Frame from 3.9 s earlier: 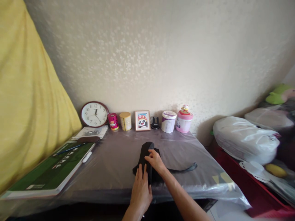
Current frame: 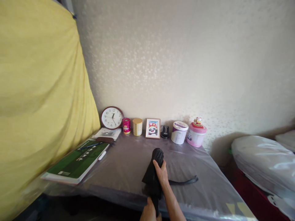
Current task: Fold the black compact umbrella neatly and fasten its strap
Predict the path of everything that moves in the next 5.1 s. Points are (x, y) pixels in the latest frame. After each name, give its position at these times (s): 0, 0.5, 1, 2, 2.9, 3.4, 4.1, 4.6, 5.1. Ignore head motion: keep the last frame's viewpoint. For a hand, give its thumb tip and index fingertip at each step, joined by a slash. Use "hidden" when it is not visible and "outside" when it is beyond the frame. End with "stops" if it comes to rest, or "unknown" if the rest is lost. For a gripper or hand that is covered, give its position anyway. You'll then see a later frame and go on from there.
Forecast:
black compact umbrella: (155, 174) (157, 170) (157, 169) (162, 168) (162, 170) (160, 172) (159, 173) stops
right hand: (156, 160)/(162, 159) (161, 157)/(161, 156) (160, 159)/(165, 154) (163, 159)/(167, 154) (161, 162)/(165, 159) unknown

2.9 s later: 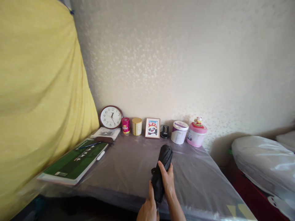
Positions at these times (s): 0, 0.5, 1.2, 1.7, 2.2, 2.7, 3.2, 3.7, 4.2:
black compact umbrella: (161, 171) (160, 173) (159, 174) (158, 173) (157, 174) (157, 173) (152, 171) stops
left hand: (157, 212)/(148, 183) (165, 206)/(166, 195) (160, 212)/(153, 181) (156, 212)/(150, 179) (162, 207)/(160, 188) (156, 204)/(145, 171) (147, 189)/(147, 169) (147, 189)/(150, 171) (150, 191)/(150, 175)

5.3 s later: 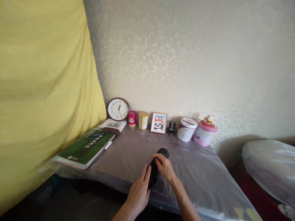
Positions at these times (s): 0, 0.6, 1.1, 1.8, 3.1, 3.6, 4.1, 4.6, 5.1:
black compact umbrella: (156, 166) (156, 166) (157, 167) (152, 165) (162, 161) (161, 160) (160, 160) (167, 166) (168, 167)
left hand: (145, 191)/(150, 167) (143, 191)/(148, 170) (143, 190)/(149, 168) (132, 182)/(143, 165) (148, 178)/(146, 169) unknown
right hand: (157, 160)/(152, 157) (163, 168)/(159, 169) (181, 175)/(177, 174) (181, 178)/(177, 176) (185, 178)/(180, 175) unknown

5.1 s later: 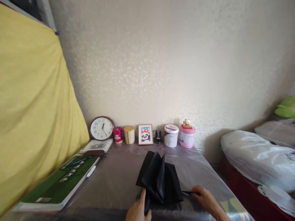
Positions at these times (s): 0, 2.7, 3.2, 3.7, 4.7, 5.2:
black compact umbrella: (157, 178) (160, 185) (159, 185) (160, 185) (161, 185) (163, 183)
right hand: (194, 194)/(191, 196) (153, 158)/(152, 156) (149, 157)/(149, 159) (151, 161)/(151, 161) (152, 161)/(151, 165) (176, 170)/(177, 168)

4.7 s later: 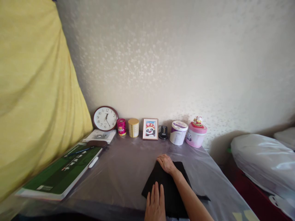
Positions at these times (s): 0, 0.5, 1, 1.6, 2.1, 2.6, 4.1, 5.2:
left hand: (159, 212)/(161, 186) (162, 218)/(161, 186) (164, 219)/(160, 186) (165, 216)/(158, 193) (157, 203)/(157, 197) (164, 213)/(161, 187) (164, 212)/(159, 183) (163, 208)/(158, 192)
right hand: (158, 159)/(156, 163) (184, 172)/(186, 170) (177, 175)/(174, 173) (154, 173)/(154, 172) (152, 178)/(147, 182) (157, 182)/(152, 182) (186, 182)/(186, 181) (151, 168)/(152, 165)

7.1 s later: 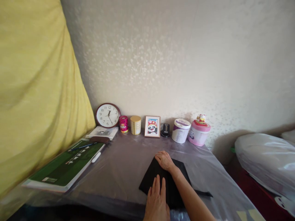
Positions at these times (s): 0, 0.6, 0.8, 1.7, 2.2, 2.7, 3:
right hand: (156, 156)/(154, 158) (189, 170)/(186, 173) (187, 173)/(185, 175) (186, 172)/(185, 174) (183, 171)/(182, 174) (166, 155)/(163, 157) (157, 156)/(155, 157)

